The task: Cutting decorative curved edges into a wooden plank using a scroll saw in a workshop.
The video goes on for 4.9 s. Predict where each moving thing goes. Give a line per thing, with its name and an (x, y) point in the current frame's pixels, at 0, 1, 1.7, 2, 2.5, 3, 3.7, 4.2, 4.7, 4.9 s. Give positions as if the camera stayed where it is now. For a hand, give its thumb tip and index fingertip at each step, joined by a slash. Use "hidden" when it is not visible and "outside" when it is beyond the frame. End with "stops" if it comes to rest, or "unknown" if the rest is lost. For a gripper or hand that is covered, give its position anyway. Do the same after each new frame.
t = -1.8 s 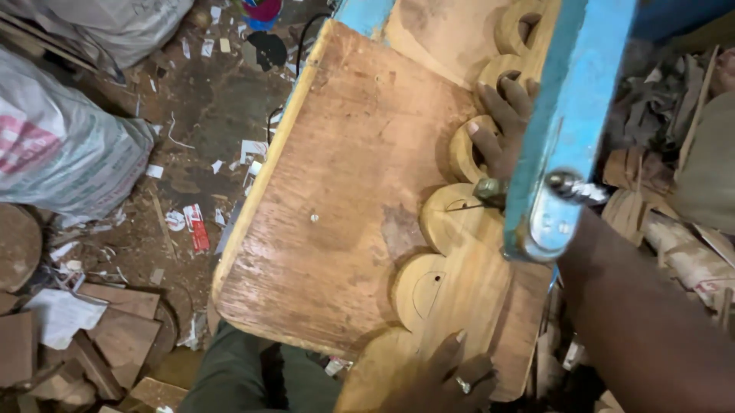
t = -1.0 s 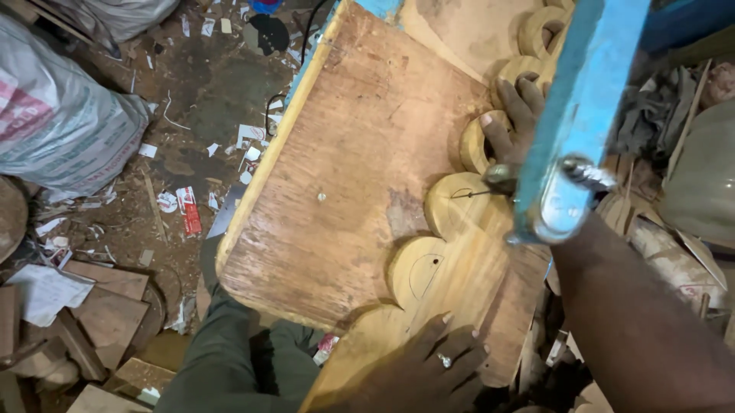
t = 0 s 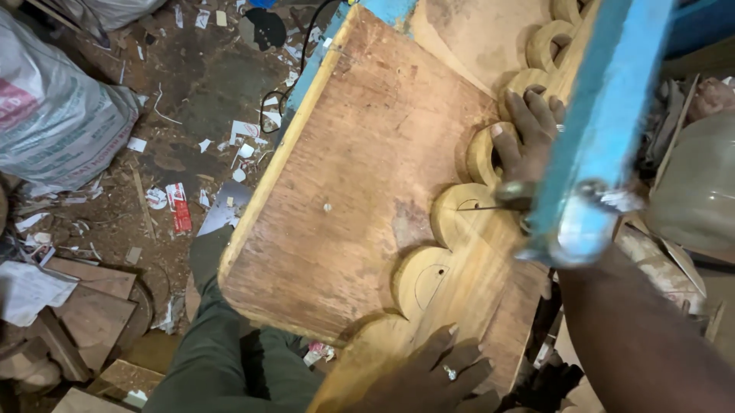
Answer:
scalloped wooden plank: (498, 232) (494, 231) (495, 231) (496, 233) (496, 232) (494, 234) (482, 233) (481, 238) (477, 241) (477, 245)
left hand: (469, 409)/(487, 389) (444, 412)/(461, 393) (433, 408)/(452, 385) (430, 405)/(443, 381) (417, 397)/(434, 372) (383, 409)/(408, 370) (349, 406)/(365, 341) (342, 405)/(354, 336) (321, 383)/(343, 316) (312, 373)/(340, 308)
right hand: (494, 154)/(497, 130) (486, 161)/(495, 132) (501, 143)/(521, 107) (509, 142)/(532, 112) (516, 143)/(536, 116) (492, 159)/(510, 126) (494, 159)/(504, 132) (484, 180)/(487, 152) (487, 206)/(491, 185) (494, 201)/(505, 171)

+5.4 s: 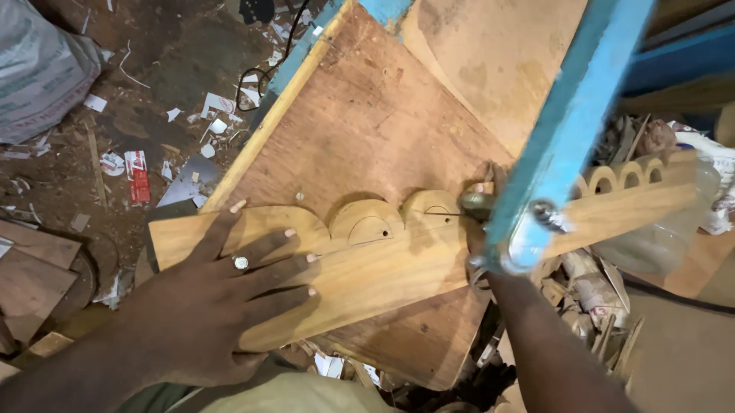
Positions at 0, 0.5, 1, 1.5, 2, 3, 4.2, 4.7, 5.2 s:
scalloped wooden plank: (452, 252) (454, 258) (452, 263) (451, 267) (446, 270) (448, 276) (443, 283) (441, 294) (439, 297)
left hand: (266, 354)/(315, 289) (260, 352)/(313, 286) (255, 343)/(316, 278) (251, 334)/(311, 269) (245, 316)/(313, 254) (251, 288)/(326, 238) (257, 267)/(341, 218) (251, 243)/(349, 213) (263, 235)/(353, 208)
right hand: (463, 215)/(491, 168) (495, 215)/(503, 181) (481, 208)/(494, 184) (482, 214)/(501, 193) (479, 217)/(497, 200) (485, 224)/(499, 214) (508, 260)/(501, 251) (504, 271)/(501, 246) (481, 265)/(492, 249)

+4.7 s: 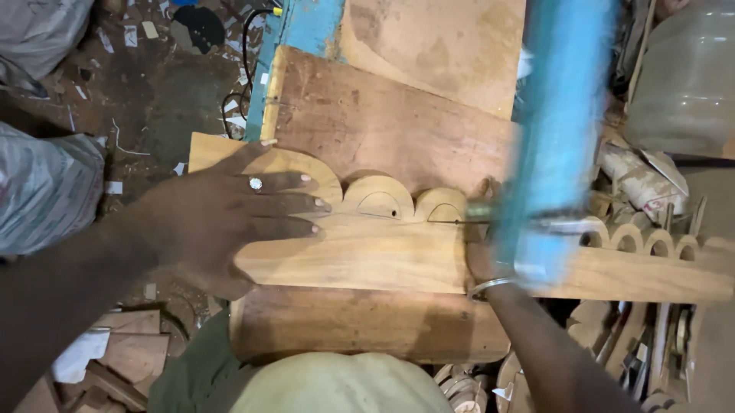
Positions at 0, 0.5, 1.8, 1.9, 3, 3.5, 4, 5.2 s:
scalloped wooden plank: (451, 259) (453, 261) (479, 278) (482, 281) (469, 299) (454, 319) (437, 322) (403, 347)
left hand: (252, 283)/(323, 229) (259, 273)/(326, 221) (361, 242)/(344, 173) (361, 241)/(344, 171) (361, 219)/(361, 151) (366, 201)/(382, 134) (370, 192)/(393, 130) (405, 167)/(419, 120)
right hand: (514, 207)/(505, 181) (492, 207)/(499, 185) (530, 240)/(547, 211) (529, 242)/(547, 214) (519, 279)/(543, 258) (501, 311)/(528, 294) (495, 319)/(523, 303) (445, 368)/(473, 336)

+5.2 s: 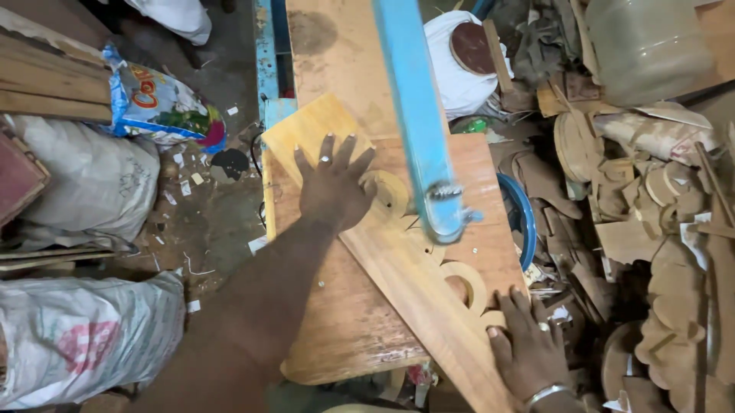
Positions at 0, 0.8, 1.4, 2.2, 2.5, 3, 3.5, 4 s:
scalloped wooden plank: (439, 319) (400, 312) (377, 302) (381, 313) (382, 312) (384, 310) (395, 311) (398, 310)
left hand: (371, 182)/(368, 149) (404, 164)/(413, 134) (426, 167)/(437, 142) (436, 172)/(439, 151) (433, 172)/(438, 153) (426, 177)/(434, 154) (415, 175)/(421, 154) (416, 175)/(422, 150)
right hand: (493, 330)/(506, 293) (451, 358)/(480, 331) (404, 380)/(440, 350) (416, 396)/(442, 372) (415, 396)/(444, 369) (420, 399)/(443, 374) (438, 395)/(456, 365) (445, 394)/(460, 362)

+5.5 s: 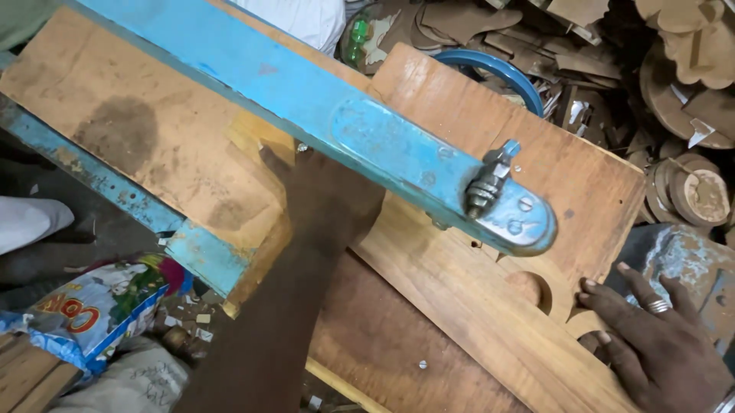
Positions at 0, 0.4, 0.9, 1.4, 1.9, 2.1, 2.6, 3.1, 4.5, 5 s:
scalloped wooden plank: (501, 319) (503, 320) (506, 320) (505, 323) (501, 313) (506, 314) (513, 316) (516, 321) (505, 317) (507, 317)
left hand: (377, 172)/(351, 134) (380, 167)/(350, 133) (382, 164)/(344, 130) (382, 162)/(342, 126) (380, 174)/(347, 124) (375, 181)/(345, 132) (377, 177)/(346, 130) (378, 174)/(347, 129) (376, 162)/(343, 123) (379, 152)/(335, 119)
right hand: (601, 335)/(592, 293) (608, 336)/(593, 293) (602, 335)/(593, 293) (600, 338)/(589, 296) (611, 323)/(595, 285) (609, 319)/(598, 284) (622, 313)/(600, 279) (624, 315)/(600, 279) (608, 333)/(591, 287) (609, 326)/(592, 287)

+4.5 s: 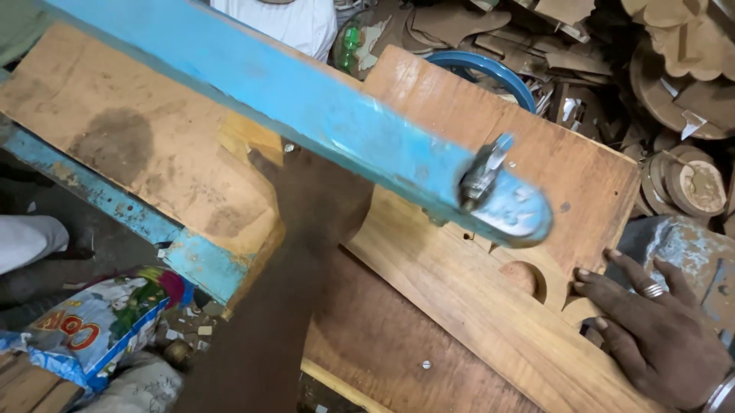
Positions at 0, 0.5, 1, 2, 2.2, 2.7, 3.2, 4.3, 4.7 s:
left hand: (368, 165)/(334, 128) (370, 155)/(326, 124) (366, 152)/(327, 126) (365, 153)/(319, 119) (364, 149)/(321, 124) (364, 161)/(326, 120) (361, 142)/(324, 114) (361, 147)/(321, 118) (365, 143)/(328, 116)
right hand: (607, 324)/(588, 279) (607, 317)/(588, 279) (607, 311)/(589, 275) (608, 309)/(587, 274) (608, 308)/(588, 274) (609, 307)/(588, 266) (609, 308)/(584, 264) (610, 302)/(589, 261) (610, 302)/(586, 258)

